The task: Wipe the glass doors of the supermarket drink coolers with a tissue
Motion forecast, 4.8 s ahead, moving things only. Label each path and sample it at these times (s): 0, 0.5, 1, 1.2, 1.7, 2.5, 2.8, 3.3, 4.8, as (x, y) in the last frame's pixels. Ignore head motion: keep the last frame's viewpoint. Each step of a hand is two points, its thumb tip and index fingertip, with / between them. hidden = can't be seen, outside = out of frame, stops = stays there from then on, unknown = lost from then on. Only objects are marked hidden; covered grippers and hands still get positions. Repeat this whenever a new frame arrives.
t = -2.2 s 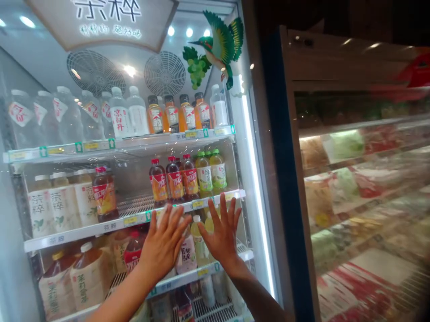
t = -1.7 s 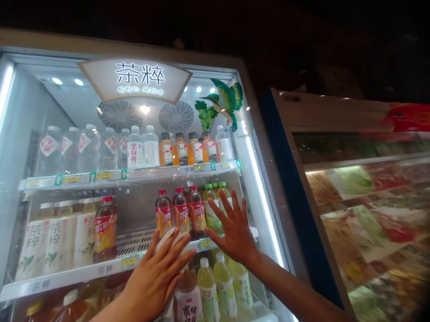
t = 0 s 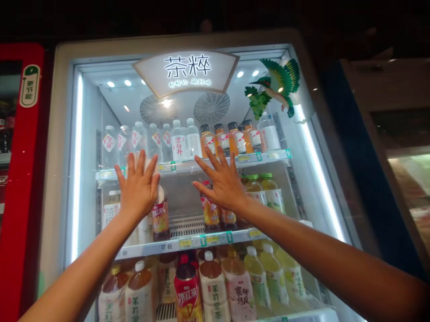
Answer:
white tissue: (148, 190) (114, 200) (113, 215) (122, 209) (172, 245) (194, 291) (199, 266) (168, 318) (185, 320)
left hand: (161, 185)/(162, 164) (129, 198)/(128, 176) (131, 213)/(133, 194) (145, 217)/(143, 196) (188, 241)/(188, 218) (211, 283)/(213, 258) (212, 279)/(216, 254) (181, 298)/(185, 274) (196, 318)/(200, 292)
right hand: (195, 182)/(195, 156) (190, 186)/(193, 161) (195, 192)/(196, 168) unknown

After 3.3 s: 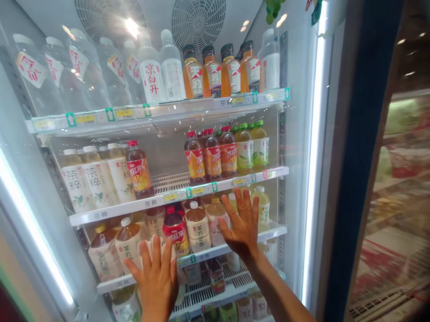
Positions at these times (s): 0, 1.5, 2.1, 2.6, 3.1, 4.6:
white tissue: (157, 259) (173, 256) (232, 190) (262, 194) (264, 230) hidden
left hand: (169, 241)/(170, 223) (184, 252)/(186, 235) (250, 210)/(256, 187) (275, 209)/(284, 189) (269, 229)/(282, 213) (117, 289)/(106, 274)
right hand: (220, 211)/(224, 195) (199, 232)/(205, 212) (263, 216)/(272, 197) (289, 209)/(300, 192) (293, 209)/(305, 189) (171, 261)/(170, 246)

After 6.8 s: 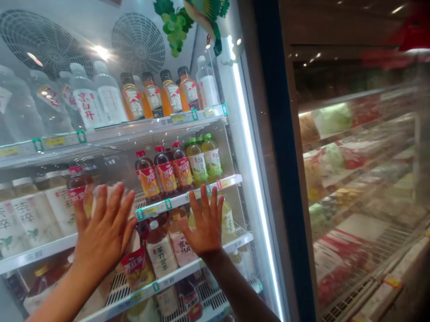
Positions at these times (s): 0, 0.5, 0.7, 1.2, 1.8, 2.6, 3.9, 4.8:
white tissue: (111, 213) (56, 273) outside outside outside (131, 154) (80, 193) (53, 303)
left hand: (143, 236)/(140, 212) (86, 255)/(70, 233) (31, 249)/(1, 226) outside (31, 204)/(6, 174) (157, 167)/(157, 142) (105, 192)/(99, 165) outside/(56, 309)
right hand: (181, 221)/(192, 197) (146, 215)/(140, 193) (127, 208)/(107, 190) (98, 205)/(68, 187) (107, 190)/(93, 160) (192, 162)/(190, 136) (155, 175)/(148, 143) outside/(66, 299)

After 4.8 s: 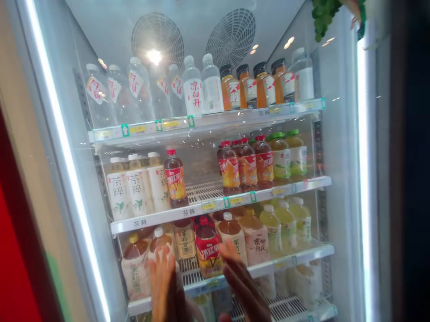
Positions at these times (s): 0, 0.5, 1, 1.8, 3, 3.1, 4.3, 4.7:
white tissue: (168, 267) (267, 240) (246, 131) (181, 135) (252, 117) (256, 117) (361, 84) (383, 87)
left hand: (186, 294)/(184, 271) (241, 311)/(235, 263) unknown
right hand: (218, 302)/(224, 262) (273, 237)/(280, 204) (222, 175)/(225, 132) (181, 158)/(152, 106) (243, 127)/(243, 87) (249, 127)/(252, 88) (326, 110)/(348, 61) (331, 131)/(367, 81)

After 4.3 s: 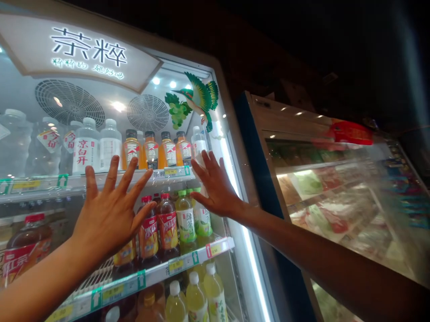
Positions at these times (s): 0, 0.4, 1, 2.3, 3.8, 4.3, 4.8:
white tissue: (205, 170) (212, 177) (155, 230) outside (186, 302) (247, 314) (245, 295)
left hand: (153, 201)/(152, 170) (156, 228)/(153, 190) (115, 276)/(112, 236) outside outside outside unknown
right hand: (188, 187)/(193, 153) (188, 210)/(200, 171) (128, 277)/(128, 228) outside outside/(173, 297) outside/(233, 290) outside/(236, 290)

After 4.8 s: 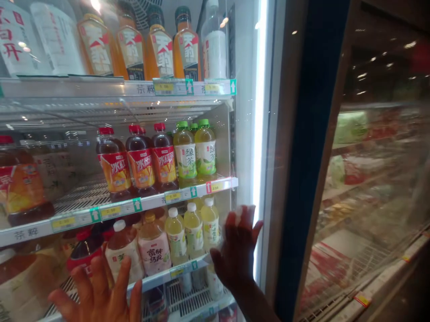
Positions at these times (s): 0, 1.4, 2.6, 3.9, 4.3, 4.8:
white tissue: (239, 225) outside (138, 223) (122, 202) (20, 216) outside
right hand: (210, 255)/(230, 222) outside (117, 248)/(110, 219) (83, 250)/(87, 205) outside outside

